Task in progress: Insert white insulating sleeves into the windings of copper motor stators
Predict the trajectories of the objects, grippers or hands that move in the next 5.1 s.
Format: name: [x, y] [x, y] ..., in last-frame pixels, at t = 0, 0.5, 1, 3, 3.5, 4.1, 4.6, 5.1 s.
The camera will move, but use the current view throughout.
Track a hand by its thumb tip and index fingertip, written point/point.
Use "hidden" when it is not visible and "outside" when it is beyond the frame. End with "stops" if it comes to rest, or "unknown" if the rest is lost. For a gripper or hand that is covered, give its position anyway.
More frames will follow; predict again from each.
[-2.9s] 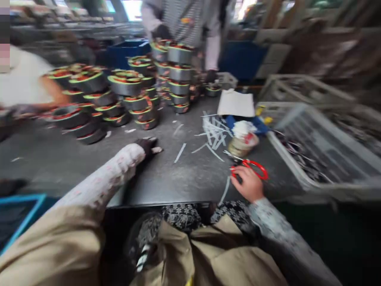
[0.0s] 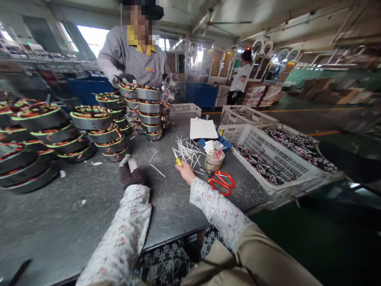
yellow-handled pick tool: [177, 160] [178, 167] [169, 175] [172, 174] [172, 173] [181, 161] [172, 164] [172, 163]
stack of copper-wound stators: hidden outside outside hidden [40, 195] [137, 169] [139, 172] [139, 171]
left hand: [130, 158]/[128, 156] [138, 158]/[137, 157] [137, 157]/[144, 160] unknown
right hand: [171, 164]/[176, 168] [171, 168]/[175, 165] [165, 178]/[168, 177] [166, 179]/[167, 178] [163, 179]/[166, 178] [177, 168]/[178, 161] [178, 171]/[168, 163] [178, 167]/[169, 162]

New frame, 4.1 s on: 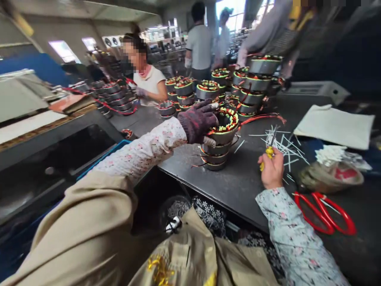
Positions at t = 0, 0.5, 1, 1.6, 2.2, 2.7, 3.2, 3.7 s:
yellow-handled pick tool: [270, 150] [265, 145] [266, 144] [248, 134] [252, 164] [238, 148] [248, 172] [252, 166]
left hand: [218, 143]/[218, 129] [235, 144]/[223, 134] [236, 145]/[225, 131] [237, 144]/[227, 130] [239, 135]/[229, 131] [240, 133]/[226, 129] [241, 131]/[225, 126] [242, 133]/[228, 127]
right hand: [261, 155]/[265, 150] [269, 155]/[259, 143] [272, 151]/[261, 142] [251, 137]/[245, 131] [253, 168]/[246, 159] [241, 153]/[237, 147] [249, 175]/[244, 170] [249, 167]/[244, 162]

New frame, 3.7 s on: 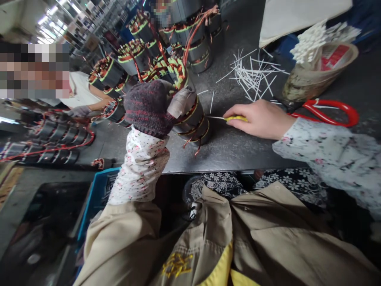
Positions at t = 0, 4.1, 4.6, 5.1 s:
stack of copper-wound stators: [186, 107] hidden hidden [182, 121]
black insulating sleeve: hidden hidden [116, 186] [108, 149]
left hand: [188, 90]/[175, 93] [116, 174]/[114, 168] [113, 179]/[111, 183] [113, 150]/[111, 145]

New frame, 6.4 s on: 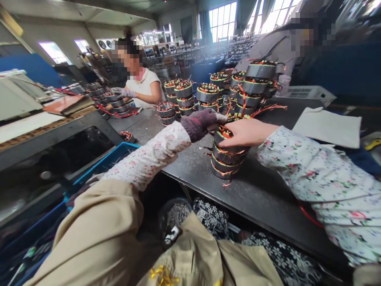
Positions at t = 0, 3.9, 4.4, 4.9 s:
black insulating sleeve: [219, 118] [212, 121] stops
black insulating sleeve: hidden hidden [126, 153] [151, 142]
left hand: [217, 126]/[224, 123] [131, 157]/[130, 152] [130, 154]/[127, 150] [154, 142]/[156, 138]

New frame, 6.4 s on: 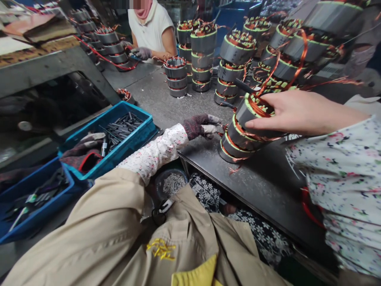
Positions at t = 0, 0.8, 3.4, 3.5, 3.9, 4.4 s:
stack of copper-wound stators: [250, 130] [250, 130] [276, 127] [272, 127] [251, 130] [265, 119]
left hand: [217, 131]/[221, 122] [214, 124]/[220, 123] [242, 132]/[238, 130] [239, 128]/[235, 128] [209, 133]/[209, 128] [215, 144]/[222, 138]
right hand: [243, 124]/[260, 118] [245, 124]/[261, 118] [246, 118]/[248, 114] [246, 117]/[248, 112] [248, 120]/[261, 118] [222, 137]/[218, 133]

